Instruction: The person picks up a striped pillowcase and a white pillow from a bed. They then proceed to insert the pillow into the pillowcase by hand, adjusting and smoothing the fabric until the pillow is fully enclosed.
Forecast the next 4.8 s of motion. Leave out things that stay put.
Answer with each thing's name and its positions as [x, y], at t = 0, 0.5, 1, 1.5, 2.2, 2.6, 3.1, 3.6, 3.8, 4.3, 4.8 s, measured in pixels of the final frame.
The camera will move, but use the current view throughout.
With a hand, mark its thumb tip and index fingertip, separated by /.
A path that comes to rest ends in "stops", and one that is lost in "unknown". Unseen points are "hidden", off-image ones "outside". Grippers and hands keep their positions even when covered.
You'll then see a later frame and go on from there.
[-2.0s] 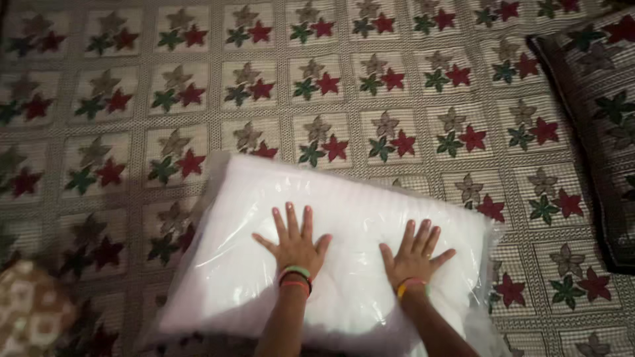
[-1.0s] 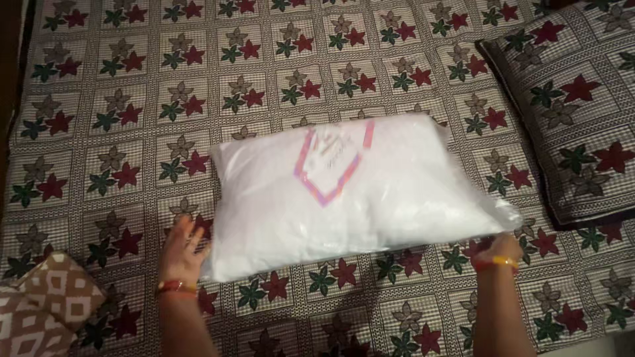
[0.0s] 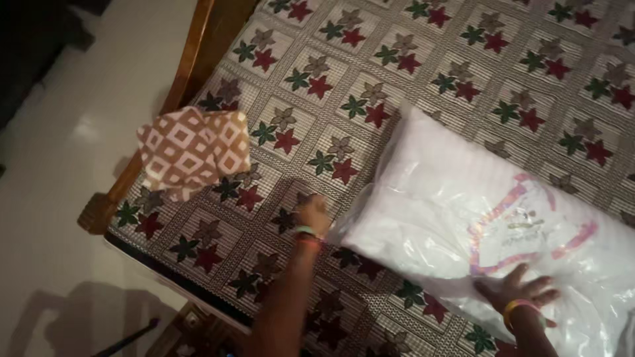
white pillow in clear plastic wrap: [496, 233] [499, 235] [442, 238] [451, 234] [470, 231] [463, 253] [488, 278] stops
left hand: [322, 204]/[322, 202] [263, 194]/[244, 176] [383, 235]/[364, 208] [373, 233]/[358, 209] [387, 264]/[385, 262] outside/[421, 349] outside outside outside outside outside
right hand: [475, 275]/[523, 266] [480, 230]/[498, 227] [427, 263]/[455, 253] [432, 260]/[465, 251] outside/[450, 334] outside outside outside outside outside outside

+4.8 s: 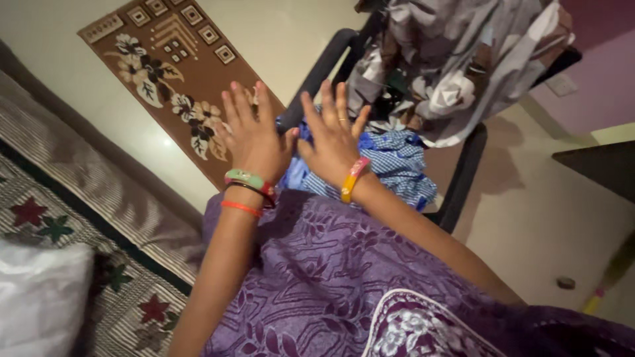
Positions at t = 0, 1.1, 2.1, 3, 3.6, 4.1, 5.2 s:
blue checked floral cloth: [372, 169] [372, 169] [372, 169] [304, 168] [360, 142] [382, 226] [382, 226]
left hand: [296, 135]/[258, 86] [340, 172]/[298, 140] [354, 186]/[312, 159] [266, 193]/[264, 196] [363, 190]/[357, 191] [368, 180]/[352, 168] [339, 276]/[324, 250]
right hand: [299, 141]/[306, 95] [412, 86]/[422, 60] [331, 162]/[343, 111] [311, 284]/[325, 256] [371, 182]/[368, 171] [366, 173]/[366, 148] [328, 256]/[320, 239]

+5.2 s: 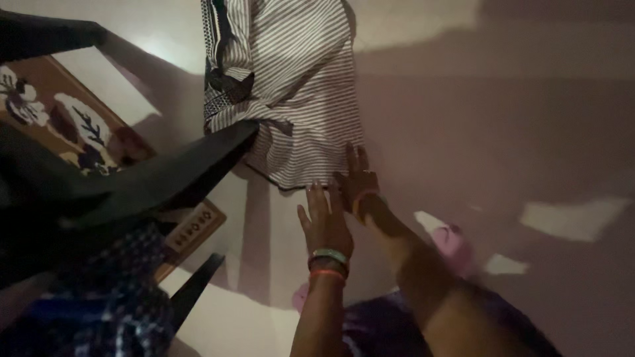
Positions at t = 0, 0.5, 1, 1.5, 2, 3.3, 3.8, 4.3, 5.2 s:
striped pillowcase with leaf-print front: [293, 89] [378, 169] outside outside outside outside outside outside outside
left hand: [334, 223]/[329, 185] [362, 245]/[367, 235] outside unknown
right hand: [337, 192]/[338, 167] [413, 309]/[396, 285] unknown

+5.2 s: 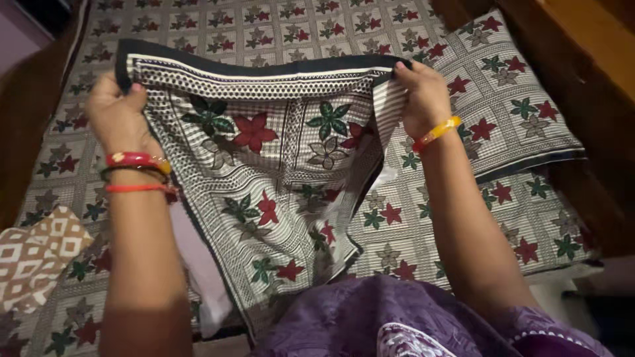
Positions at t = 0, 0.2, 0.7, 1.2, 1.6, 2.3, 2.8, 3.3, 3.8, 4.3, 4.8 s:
striped pillowcase with leaf-print front: [273, 174] [278, 176] [276, 178] [231, 118] [174, 78] [226, 126] [281, 194] [289, 209] [282, 206] [279, 191] [200, 233]
left hand: [146, 86]/[137, 69] [163, 93]/[140, 74] [246, 120]/[249, 103] [107, 25]/[129, 51] outside [40, 18]/[34, 28] [264, 269]/[255, 235] [246, 247]/[247, 242] [265, 262]/[253, 252] [238, 222]/[235, 226] [161, 265]/[168, 248]
right hand: [397, 64]/[393, 67] [384, 69]/[380, 72] [243, 105]/[230, 95] [268, 108]/[296, 57] [317, 11]/[311, 2] outside [310, 249]/[304, 214] [333, 229]/[350, 198] [316, 235]/[316, 237] [320, 205]/[323, 202] [245, 260]/[256, 250]

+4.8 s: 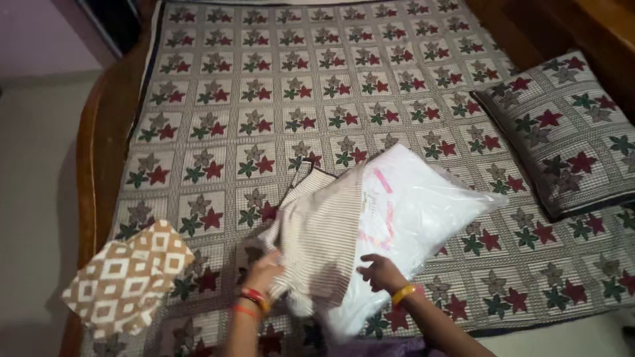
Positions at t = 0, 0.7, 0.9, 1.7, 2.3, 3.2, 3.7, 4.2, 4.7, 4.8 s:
striped pillowcase with leaf-print front: [316, 238] [333, 220] [335, 216] [331, 211] [329, 212] [338, 210] [356, 214] [352, 63] [334, 179] [326, 195]
left hand: [282, 266]/[285, 249] [291, 232]/[296, 221] [296, 245]/[283, 223] [347, 233]/[341, 205] [364, 232]/[355, 235] [370, 227]/[368, 197] [283, 224]/[279, 219] [253, 7]/outside [280, 210]/[268, 196] [276, 237]/[272, 233]
right hand: [358, 269]/[362, 260] [393, 210]/[392, 207] [376, 197]/[384, 190] [366, 229]/[381, 206] [377, 210]/[399, 196] [388, 210]/[390, 204] [450, 189]/[445, 189] [501, 16]/[492, 15] [396, 209]/[399, 205] [394, 241]/[396, 232]

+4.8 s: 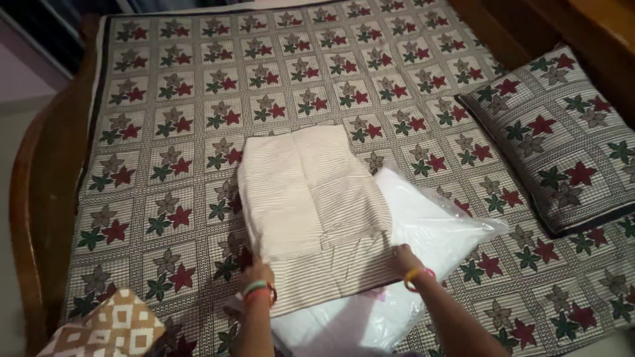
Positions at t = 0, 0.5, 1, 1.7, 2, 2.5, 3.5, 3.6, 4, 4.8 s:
white pillow in clear plastic wrap: [392, 273] [392, 273] [379, 265] [444, 279] [447, 282] [447, 275] [454, 282] [454, 282] [454, 282] [460, 282]
striped pillowcase with leaf-print front: [313, 213] [311, 217] [301, 199] stops
left hand: [261, 263]/[258, 259] [286, 290]/[259, 284] [279, 297]/[263, 282] [341, 310]/[330, 303] [355, 305]/[344, 285] [346, 326]/[331, 302] [390, 298]/[376, 262] [402, 294]/[390, 258] [450, 311]/[445, 274] [434, 263]/[405, 230]
right hand: [389, 256]/[391, 245] [391, 270]/[410, 256] [391, 274]/[392, 275] [518, 314]/[529, 322] [483, 322]/[512, 331] [431, 312]/[447, 280] [438, 306]/[458, 279] [440, 284]/[461, 258] [471, 276]/[488, 253] [495, 274]/[559, 290]

